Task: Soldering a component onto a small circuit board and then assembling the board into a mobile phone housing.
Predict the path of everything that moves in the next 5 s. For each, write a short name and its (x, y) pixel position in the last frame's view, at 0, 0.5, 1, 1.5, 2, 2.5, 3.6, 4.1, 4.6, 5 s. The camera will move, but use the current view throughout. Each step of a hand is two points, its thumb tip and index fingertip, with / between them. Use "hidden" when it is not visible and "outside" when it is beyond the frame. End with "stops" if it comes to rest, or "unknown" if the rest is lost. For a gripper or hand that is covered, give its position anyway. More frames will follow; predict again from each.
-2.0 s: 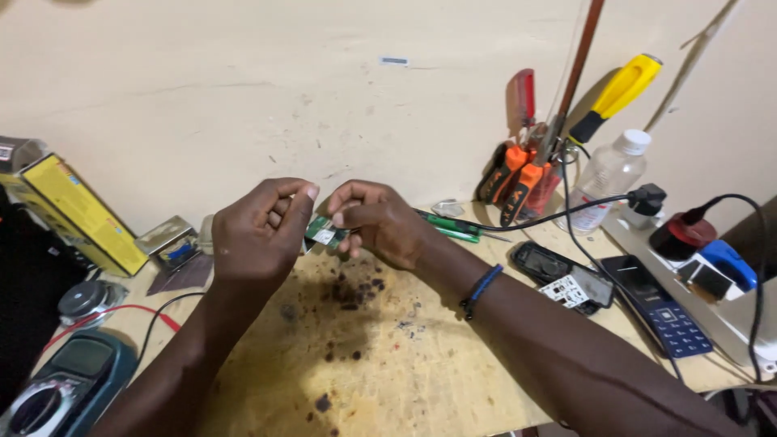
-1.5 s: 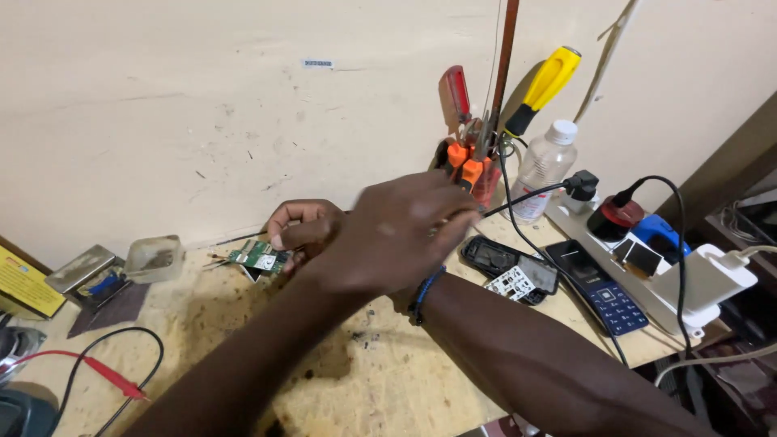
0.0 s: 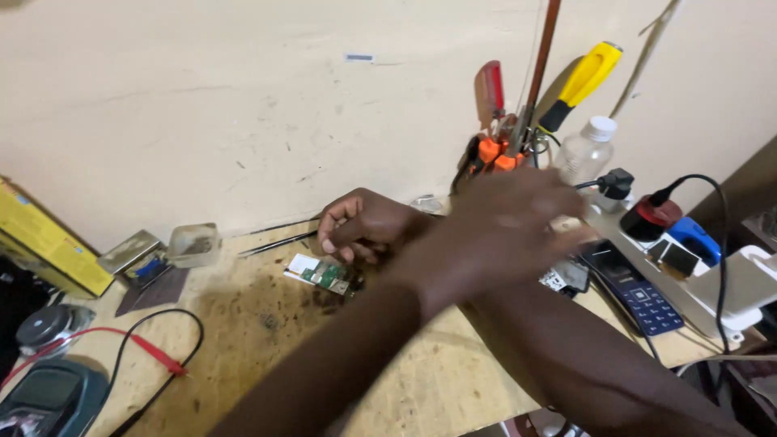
blue keypad mobile phone: (634, 289) (634, 289) (657, 296) (455, 167) (277, 200) (253, 202) (256, 198) (257, 198) (261, 188) (272, 190)
blue phone back cover: hidden hidden hidden hidden (291, 204) (270, 203) (279, 204) (283, 204) hidden hidden
left hand: (597, 234)/(578, 217) (688, 333)/(627, 260) (665, 295)/(623, 220) (468, 140)/(475, 106) (265, 167)/(256, 148) (248, 160)/(214, 149) (239, 158)/(198, 145) (243, 161)/(198, 140) (285, 163)/(249, 137) (295, 167)/(269, 144)
right hand: (329, 246)/(328, 250) (328, 249)/(325, 253) (325, 250)/(322, 254) (323, 240)/(323, 242) (324, 237)/(278, 203) (309, 240)/(279, 208) (316, 229)/(279, 194) (317, 228)/(279, 184) (311, 211)/(281, 193) (317, 202)/(288, 184)

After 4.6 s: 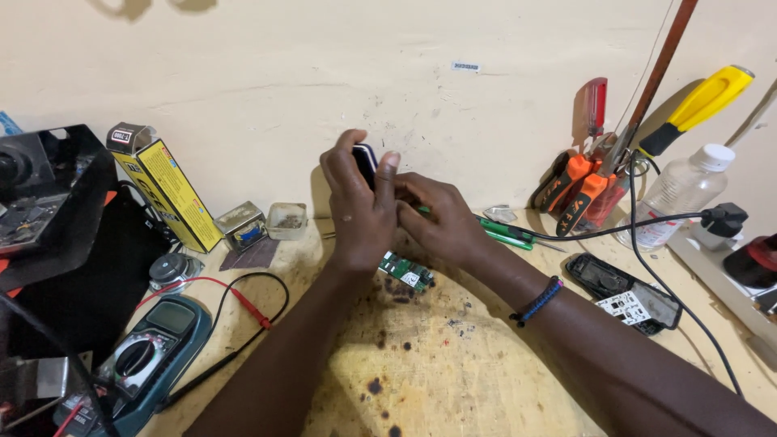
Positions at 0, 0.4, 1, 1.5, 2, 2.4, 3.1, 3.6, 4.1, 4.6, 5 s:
blue keypad mobile phone: (370, 176) (378, 179) (387, 183) (392, 180) (401, 186) (386, 203) (386, 212) (383, 214) (382, 209) (387, 216) (388, 216)
blue phone back cover: hidden hidden hidden hidden (417, 172) (413, 199) (414, 201) stops
left hand: (391, 157)/(362, 131) (399, 161)/(377, 138) (404, 170)/(388, 137) (413, 188)/(389, 127) (418, 195)/(401, 138) (381, 173)/(391, 135) (370, 157)/(380, 141) (394, 157)/(390, 147) (371, 151)/(374, 145) (386, 152)/(392, 146) (377, 155)/(382, 149)
right hand: (400, 204)/(376, 184) (406, 196)/(383, 177) (406, 187)/(389, 171) (415, 171)/(396, 149) (429, 175)/(406, 153) (426, 176)/(397, 164) (394, 202)/(388, 197) (391, 200)/(386, 202) (395, 200)/(384, 200) (392, 194)/(389, 200) (403, 204)/(394, 200)

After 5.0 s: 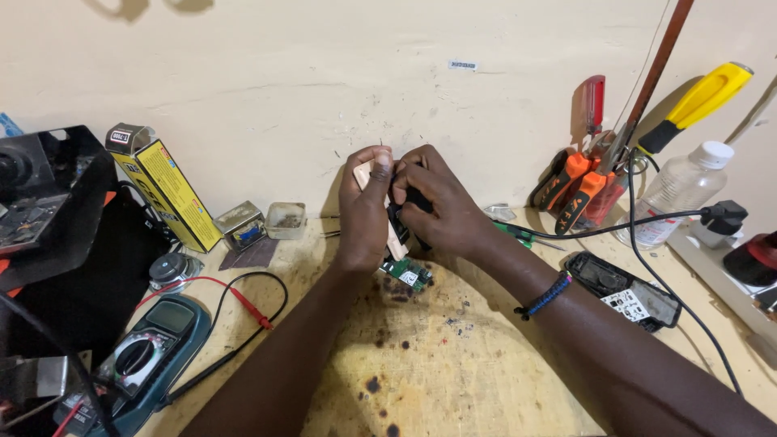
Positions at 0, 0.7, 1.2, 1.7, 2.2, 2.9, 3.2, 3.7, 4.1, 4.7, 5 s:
blue keypad mobile phone: (387, 216) (383, 215) (371, 186) (335, 170) (323, 170) (351, 181) (345, 186) (345, 192) (361, 181) (600, 183) (740, 284)
blue phone back cover: (416, 204) (424, 214) (413, 229) (392, 197) (380, 195) (366, 170) (356, 188) (353, 192) (368, 178) hidden hidden
black phone battery: (397, 223) (399, 212) (413, 177) hidden hidden (412, 203) (404, 222) (411, 216) (416, 212) stops
left hand: (376, 155)/(381, 149) (383, 157)/(379, 151) (388, 169)/(378, 150) (356, 149)/(339, 132) (342, 145)/(323, 131) (391, 147)/(357, 129) (356, 167)/(345, 137) (355, 157)/(319, 145) (371, 140)/(323, 127) (600, 168)/(591, 121) (742, 255)/(738, 221)
right hand: (403, 204)/(393, 200) (404, 204)/(400, 192) (424, 168)/(423, 159) (423, 170)/(423, 161) (388, 207)/(383, 183) (370, 205)/(374, 188) (361, 228)/(364, 198) (370, 232)/(363, 198) (386, 216)/(375, 183) (403, 207)/(403, 191) (405, 208)/(402, 195)

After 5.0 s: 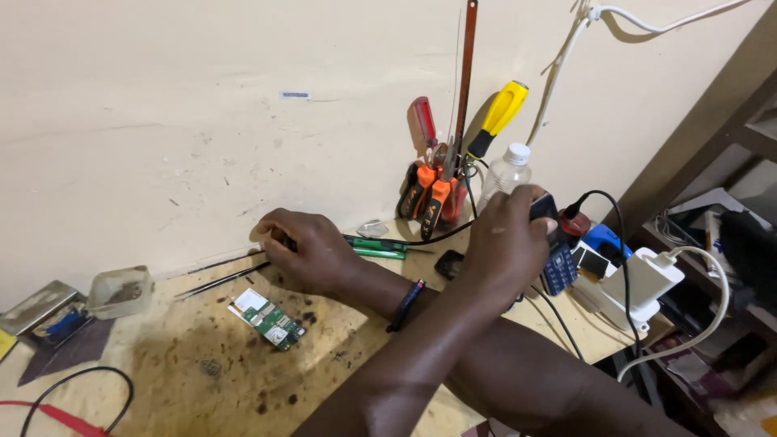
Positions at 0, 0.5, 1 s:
blue keypad mobile phone: (552, 249) (552, 287) (559, 289)
left hand: (548, 226)/(542, 199) (528, 246)/(518, 243) (534, 249)/(530, 257)

